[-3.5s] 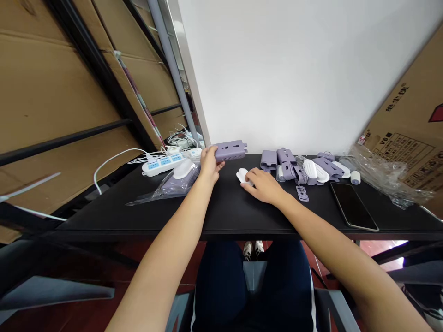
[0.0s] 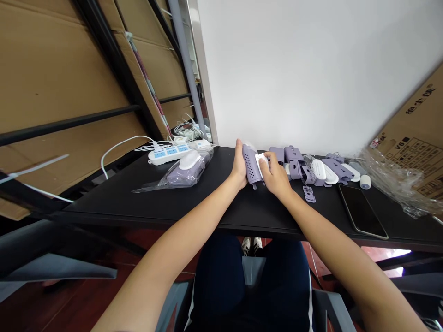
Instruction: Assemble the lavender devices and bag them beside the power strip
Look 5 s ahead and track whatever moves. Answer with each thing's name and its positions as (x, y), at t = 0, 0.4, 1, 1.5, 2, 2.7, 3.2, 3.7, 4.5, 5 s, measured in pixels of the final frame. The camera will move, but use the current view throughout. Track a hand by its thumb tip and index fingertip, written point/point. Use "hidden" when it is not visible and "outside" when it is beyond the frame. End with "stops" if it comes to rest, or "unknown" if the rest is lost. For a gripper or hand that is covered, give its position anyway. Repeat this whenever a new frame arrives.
lavender perforated device body: (251, 165) (255, 168) (253, 169) (255, 167) (251, 166) (239, 158) (240, 158) (233, 160) (228, 161) (228, 161)
white oval cover: (261, 162) (264, 166) (263, 165) (264, 167) (262, 160) (242, 147) (240, 148) (232, 151) stops
metal coil spring: hidden hidden hidden hidden hidden hidden hidden hidden (302, 145) (292, 143)
left hand: (239, 138)/(253, 154) (243, 142)/(257, 156) (246, 141)/(258, 156) (246, 136)/(254, 155) (243, 137)/(257, 153) (218, 145)/(236, 146) (229, 143)/(227, 145) (222, 150)/(218, 147) (262, 172)/(271, 173) (263, 174)/(264, 171)
right hand: (261, 160)/(261, 157) (265, 159)/(263, 159) (261, 162)/(261, 157) (269, 159)/(265, 160) (260, 161)/(262, 152) (266, 161)/(264, 164) (290, 164)/(287, 160) (284, 166)/(284, 157) (306, 155)/(305, 144) (294, 154)/(294, 146)

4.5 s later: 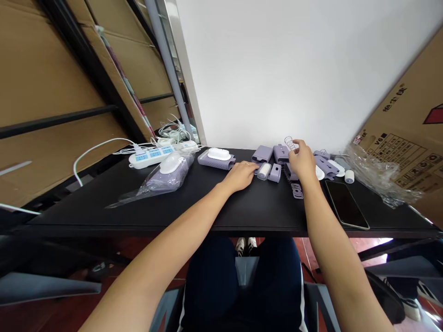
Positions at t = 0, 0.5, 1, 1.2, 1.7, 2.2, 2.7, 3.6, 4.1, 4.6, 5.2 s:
metal coil spring: (289, 143) (279, 141) (280, 142) (277, 144) hidden hidden hidden (258, 156) stops
small flat lavender plate: (256, 172) (255, 168) (253, 167) (253, 167) (258, 163) (257, 170) (256, 159) stops
left hand: (251, 171)/(260, 171) (252, 173)/(253, 170) (250, 171)/(252, 168) (248, 169)/(253, 166) (253, 162)/(259, 157) (252, 157)/(257, 158) (255, 162)/(257, 158) (248, 152)/(252, 158) (252, 150)/(248, 168) stops
right hand: (293, 152)/(292, 142) (281, 152)/(281, 144) (275, 148)/(274, 150) (274, 152)/(271, 152) (258, 157)/(260, 157) (255, 163)/(259, 160) (262, 153)/(264, 154) (256, 164)/(255, 154) stops

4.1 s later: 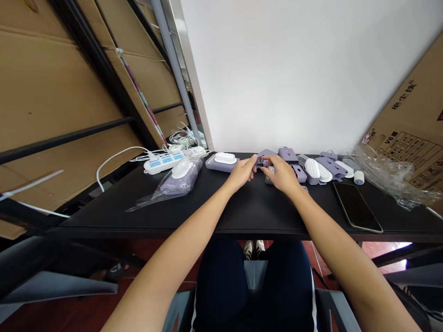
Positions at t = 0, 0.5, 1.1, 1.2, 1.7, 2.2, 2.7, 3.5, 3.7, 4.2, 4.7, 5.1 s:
left hand: (258, 153)/(255, 171) (258, 154)/(254, 171) (258, 155)/(255, 171) (257, 154)/(255, 171) (256, 155)/(254, 170) (256, 156)/(255, 169) (256, 155)/(255, 170) (257, 155)/(255, 170) (257, 155)/(255, 170) (258, 155)/(256, 170) (257, 157)/(263, 162) (256, 157)/(264, 159)

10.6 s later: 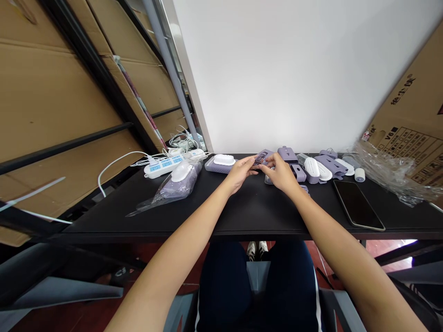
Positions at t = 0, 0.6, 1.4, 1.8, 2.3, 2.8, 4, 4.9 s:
left hand: (256, 157)/(261, 157) (257, 158)/(261, 157) (260, 161)/(263, 156) (258, 161)/(261, 156) (257, 161)/(260, 157) (256, 162)/(259, 159) (258, 164)/(262, 156) (258, 167)/(260, 156)

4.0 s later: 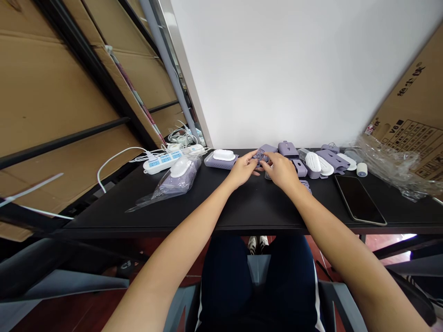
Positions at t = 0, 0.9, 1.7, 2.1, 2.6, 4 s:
metal coil spring: (262, 158) (262, 158) (262, 159) (281, 187) (266, 185) (256, 181)
right hand: (262, 163)/(261, 155) (262, 163)/(261, 155) (264, 157)/(266, 153) (263, 161)/(263, 161) (266, 160)/(265, 166) (262, 155)/(265, 157)

